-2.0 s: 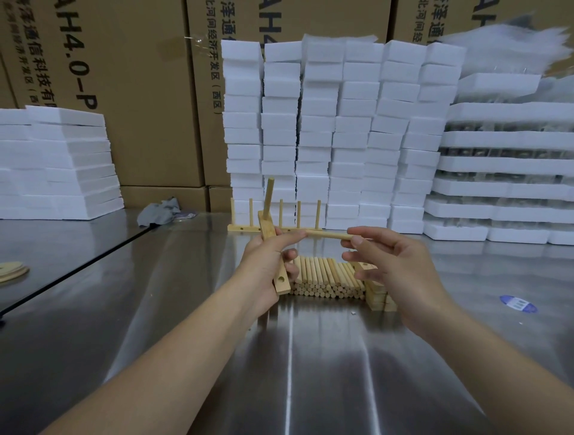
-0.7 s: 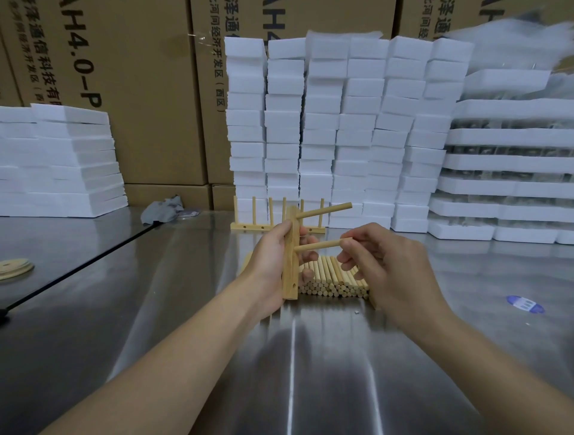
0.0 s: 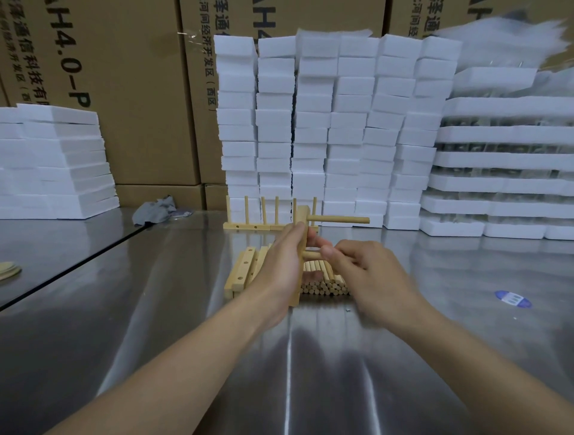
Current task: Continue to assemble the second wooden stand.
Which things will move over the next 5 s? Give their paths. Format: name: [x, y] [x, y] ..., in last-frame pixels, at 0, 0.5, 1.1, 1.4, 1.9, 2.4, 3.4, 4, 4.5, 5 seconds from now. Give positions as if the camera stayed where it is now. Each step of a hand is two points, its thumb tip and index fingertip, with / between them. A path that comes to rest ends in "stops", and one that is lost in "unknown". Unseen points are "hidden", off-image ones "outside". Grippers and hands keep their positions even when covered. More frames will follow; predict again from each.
wooden stand base with peg: [299, 254] [305, 233] [301, 223] [322, 232] [327, 237] [276, 211] [269, 246] [276, 244] [281, 246] [272, 247]
wooden dowel: [317, 256] [324, 259] [329, 255] [342, 284] [344, 294] [309, 246] [290, 216] [303, 222] [313, 229] [297, 223]
wooden dowel: hidden hidden hidden hidden hidden hidden [341, 237] [332, 230] [338, 238] [314, 261]
left hand: [300, 222]/[319, 239] [312, 218]/[324, 235] [305, 214]/[316, 225] [322, 228]/[332, 246] [330, 239]/[328, 252] [278, 206]/[287, 220] [275, 235]/[273, 227] [308, 228]/[274, 217] [308, 234]/[286, 225] [258, 206]/[278, 230]
right hand: [324, 245]/[342, 278] [324, 252]/[343, 274] [339, 224]/[356, 214] [336, 235]/[338, 250] [343, 232]/[345, 260] [369, 233]/[358, 242] [371, 230]/[363, 225] [356, 233]/[355, 224] [340, 239]/[336, 236] [322, 264]/[316, 261]

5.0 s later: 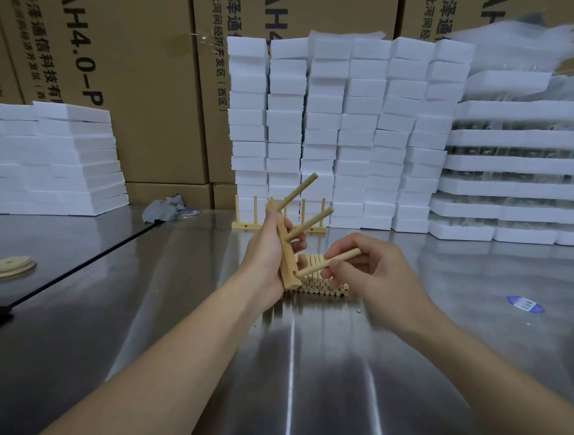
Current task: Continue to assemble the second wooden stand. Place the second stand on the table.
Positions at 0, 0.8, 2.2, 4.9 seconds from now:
wooden stand base with peg: [284, 247] [277, 247] [299, 252] hidden
wooden dowel: [309, 223] [305, 228] [333, 250] hidden
wooden dowel: [328, 262] [318, 270] [313, 287] hidden
left hand: [272, 206]/[291, 230] [273, 202]/[287, 227] [298, 206]/[311, 231] unknown
right hand: [336, 265]/[330, 262] [323, 271]/[317, 275] [312, 277]/[327, 307] unknown

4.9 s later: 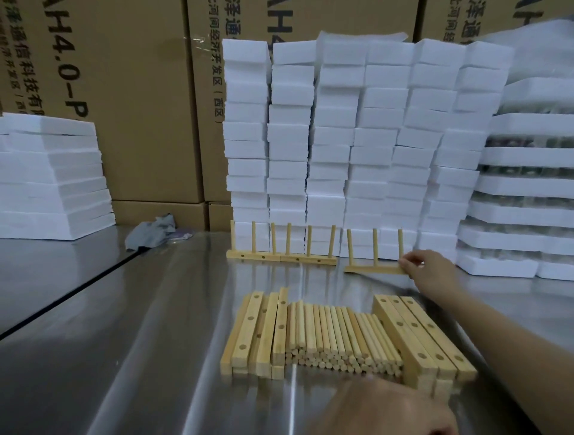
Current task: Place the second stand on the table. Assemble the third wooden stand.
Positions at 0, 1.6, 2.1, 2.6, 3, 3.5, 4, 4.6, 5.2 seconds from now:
wooden stand base with peg: hidden hidden [364, 264] [353, 264] stops
wooden dowel: hidden hidden [366, 245] [355, 246] stops
wooden dowel: hidden hidden [388, 246] [377, 247] stops
three-peg wooden stand: [253, 257] [253, 257] [253, 257] [244, 256] [237, 257] stops
three-peg wooden stand: [309, 260] [309, 260] [309, 260] [299, 261] [294, 263] stops

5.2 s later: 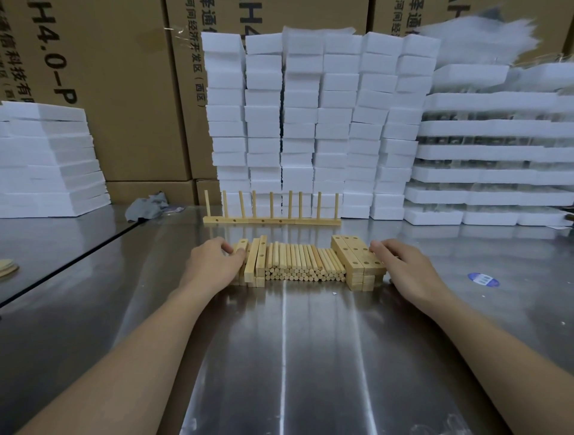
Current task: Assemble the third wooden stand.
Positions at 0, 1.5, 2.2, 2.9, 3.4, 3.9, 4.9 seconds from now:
wooden bar with three holes: [239, 254] [240, 254] [241, 254] [295, 222] [318, 243] [314, 277] [312, 301]
left hand: [242, 246]/[232, 251] [241, 248]/[235, 252] [244, 250]/[235, 254] [292, 228]/[292, 217] [311, 242]/[317, 232] [295, 279]/[293, 267] [291, 242]/[289, 235]
right hand: [375, 239]/[368, 251] [371, 294]/[360, 250] [356, 289]/[357, 243] [347, 244]/[351, 216] [346, 250]/[342, 236] [341, 276]/[338, 268] [339, 259]/[334, 252]

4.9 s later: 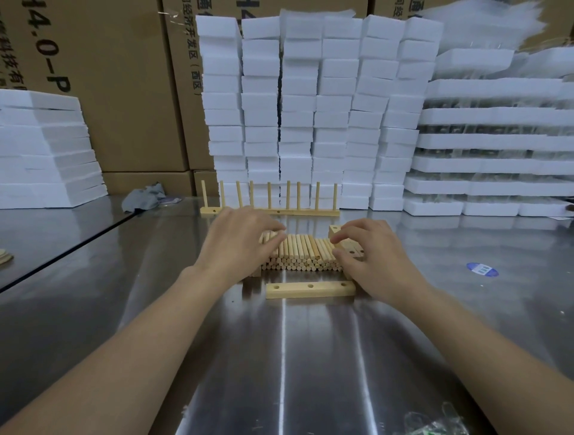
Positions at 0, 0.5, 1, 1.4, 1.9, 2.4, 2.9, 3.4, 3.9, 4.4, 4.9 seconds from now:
wooden bar with three holes: [310, 289] [310, 289] [310, 289] [310, 289] [310, 289] [310, 289] [310, 289] [296, 291] [292, 292] [289, 290] [295, 291]
wooden dowel: hidden [309, 229] [311, 237] [315, 259] [312, 260] [291, 253] [275, 261] [276, 261] [276, 264] [280, 261] [284, 262]
left hand: [287, 230]/[285, 224] [287, 207]/[299, 215] [310, 224]/[311, 214] [318, 252]/[323, 241] [315, 253]/[320, 242] [292, 244]/[301, 236] [278, 251]/[284, 246] [277, 253]/[286, 248] [283, 255]/[287, 253] [292, 253]/[287, 249] [295, 250]/[289, 254]
right hand: [335, 248]/[331, 242] [322, 249]/[321, 240] [310, 265]/[320, 265] [315, 270]/[317, 277] [313, 271]/[315, 277] [300, 261]/[295, 258] [282, 267]/[274, 267] [277, 273]/[271, 278] [271, 284]/[270, 284] [269, 281]/[269, 277] [273, 282]/[280, 283]

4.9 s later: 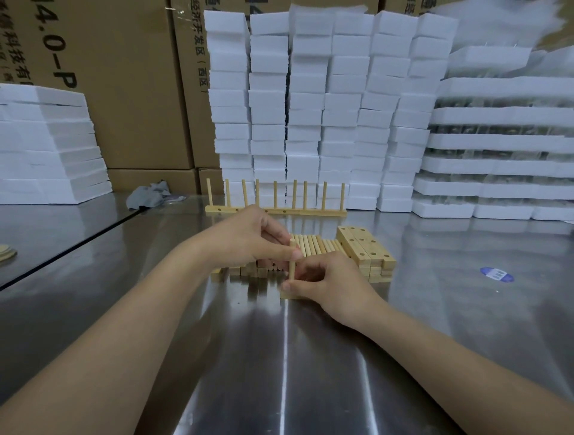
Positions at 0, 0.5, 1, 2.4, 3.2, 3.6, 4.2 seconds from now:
wooden bar with three holes: [303, 293] [323, 293] [323, 293] [323, 293] [327, 296] [326, 293] [319, 294]
wooden dowel: [292, 263] [293, 267] [293, 267] [293, 267] [293, 270] [293, 272] [294, 277]
wooden dowel: hidden hidden [288, 228] [330, 260] stops
left hand: [304, 251]/[298, 255] [284, 261]/[277, 249] [290, 223]/[289, 215] [334, 236]/[338, 228] [330, 239]/[340, 236] [337, 244]/[336, 233] [329, 244]/[332, 243]
right hand: [280, 283]/[287, 284] [326, 258]/[321, 259] [325, 251]/[322, 255] [320, 271]/[332, 282] [315, 281]/[346, 284] [315, 281]/[329, 282] [311, 278]/[338, 284]

